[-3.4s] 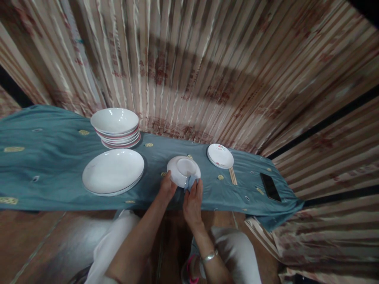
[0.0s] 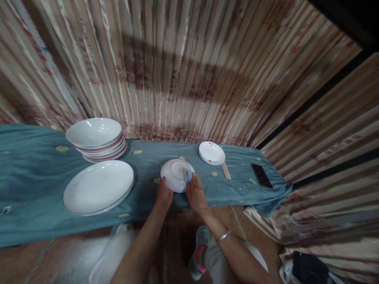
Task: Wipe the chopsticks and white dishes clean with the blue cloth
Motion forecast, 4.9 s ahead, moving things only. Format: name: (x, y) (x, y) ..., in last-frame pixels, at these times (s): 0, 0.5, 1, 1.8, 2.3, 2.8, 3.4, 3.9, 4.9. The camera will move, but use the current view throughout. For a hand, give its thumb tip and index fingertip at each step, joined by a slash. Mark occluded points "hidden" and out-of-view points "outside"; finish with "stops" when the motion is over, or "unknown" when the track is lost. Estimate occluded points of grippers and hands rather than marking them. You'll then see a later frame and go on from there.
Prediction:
white plate: (178, 175) (179, 174) (178, 177) (179, 176) (183, 164) (183, 178) stops
blue cloth: (189, 177) (168, 182) (168, 164) (192, 178) (198, 187) (208, 185) (192, 175) (190, 174) (174, 195)
left hand: (165, 177)/(169, 171) (165, 178)/(168, 176) (165, 178)/(168, 170) (172, 176)/(170, 171) (183, 175)/(183, 171) (180, 193)/(187, 193) (171, 190)/(165, 179) (169, 190)/(168, 178) (169, 190)/(169, 179)
right hand: (189, 185)/(191, 173) (174, 188)/(169, 177) (172, 166)/(170, 162) (194, 184)/(195, 176) (199, 186)/(196, 181) (211, 182)/(205, 180) (197, 178)/(196, 171) (196, 176)/(192, 173) (180, 196)/(172, 193)

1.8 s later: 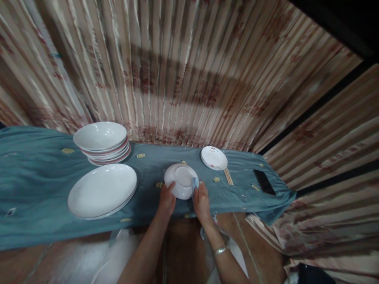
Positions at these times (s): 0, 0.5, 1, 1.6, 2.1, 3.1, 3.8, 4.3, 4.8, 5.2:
white plate: (181, 181) (186, 170) (185, 183) (183, 186) (184, 185) stops
blue cloth: (195, 183) (200, 193) (211, 191) (194, 180) (192, 179) (177, 200) (180, 177) (171, 191) (171, 176) (174, 171)
left hand: (174, 181)/(173, 176) (186, 180)/(186, 176) (183, 198)/(189, 199) (173, 195)/(168, 184) (171, 195)/(170, 182) (171, 195)/(172, 184) (171, 194)/(170, 180) (171, 195)/(171, 181) (170, 197)/(173, 182) (172, 193)/(172, 180)
right hand: (196, 189)/(197, 181) (202, 192)/(199, 186) (213, 188)/(208, 185) (200, 184)/(198, 176) (198, 181)/(194, 178) (182, 201)/(174, 199) (185, 181)/(181, 173) (177, 197)/(167, 192) (171, 188)/(165, 177) (181, 175)/(174, 166)

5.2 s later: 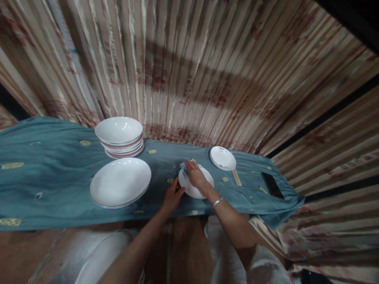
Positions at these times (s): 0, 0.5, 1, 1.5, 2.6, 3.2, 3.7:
blue cloth: (184, 167) (200, 175) (195, 191) (182, 178) (196, 196) (211, 196) (217, 205)
right hand: (190, 172)/(184, 163) (207, 181)/(203, 172) (199, 197)/(193, 189) (187, 186)/(181, 176) (204, 202)/(196, 195) (217, 204)/(209, 195) (216, 195)/(214, 200)

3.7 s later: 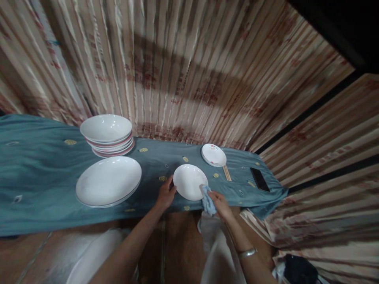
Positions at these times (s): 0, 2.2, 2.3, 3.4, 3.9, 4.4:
white plate: (191, 182) (215, 153) stops
white plate: (109, 181) (109, 181) (109, 181) (111, 181) (112, 182) (121, 179)
blue cloth: (207, 200) (225, 172) (226, 173) (149, 192) (142, 195) (146, 195)
left hand: (177, 187)/(176, 175) (207, 163)/(203, 150) (207, 163)/(203, 151) (83, 184)/(62, 174) (87, 196)/(75, 186) (100, 195)/(83, 184)
right hand: (207, 191)/(205, 196) (223, 162)/(226, 166) (223, 164)/(226, 169) (137, 174)/(139, 174) (140, 176)/(137, 172) (147, 175)/(144, 167)

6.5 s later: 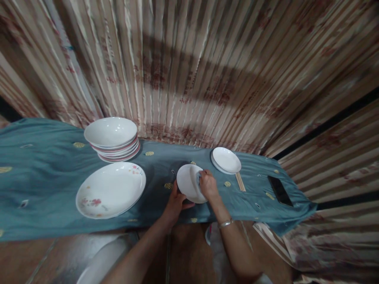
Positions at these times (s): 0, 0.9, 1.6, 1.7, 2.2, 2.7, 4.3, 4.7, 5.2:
blue cloth: (200, 177) (183, 190) (202, 182) (200, 178) (180, 178) (186, 168) (181, 176) (197, 177) (198, 198)
left hand: (189, 194)/(180, 177) (189, 196)/(185, 180) (189, 196)/(179, 177) (189, 195)/(179, 177) (189, 194)/(177, 178) (190, 194)/(178, 176) (187, 186)/(178, 174) (187, 187)/(178, 175) (186, 184)/(180, 174)
right hand: (203, 177)/(198, 173) (190, 194)/(178, 189) (208, 183)/(200, 179) (205, 179)/(198, 174) (183, 176)/(178, 167) (189, 168)/(183, 163) (185, 176)/(180, 169) (201, 178)/(196, 172) (201, 199)/(194, 190)

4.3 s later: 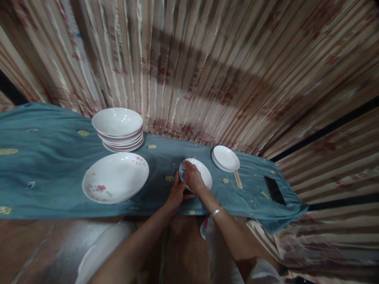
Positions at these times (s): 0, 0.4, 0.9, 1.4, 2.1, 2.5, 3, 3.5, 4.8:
blue cloth: (182, 170) (197, 173) (198, 192) (181, 169) (192, 165) (202, 178) (191, 185) (188, 173) (187, 185)
left hand: (188, 179)/(179, 168) (188, 180)/(179, 169) (187, 178)/(182, 168) (181, 174)/(185, 170) (187, 179)/(180, 168) stops
right hand: (186, 171)/(181, 163) (201, 173)/(196, 167) (200, 192)/(194, 184) (184, 178)/(176, 170) (197, 166)/(193, 159) (206, 182)/(201, 175) (195, 191)/(187, 183) (192, 177)/(185, 168) (190, 189)/(182, 180)

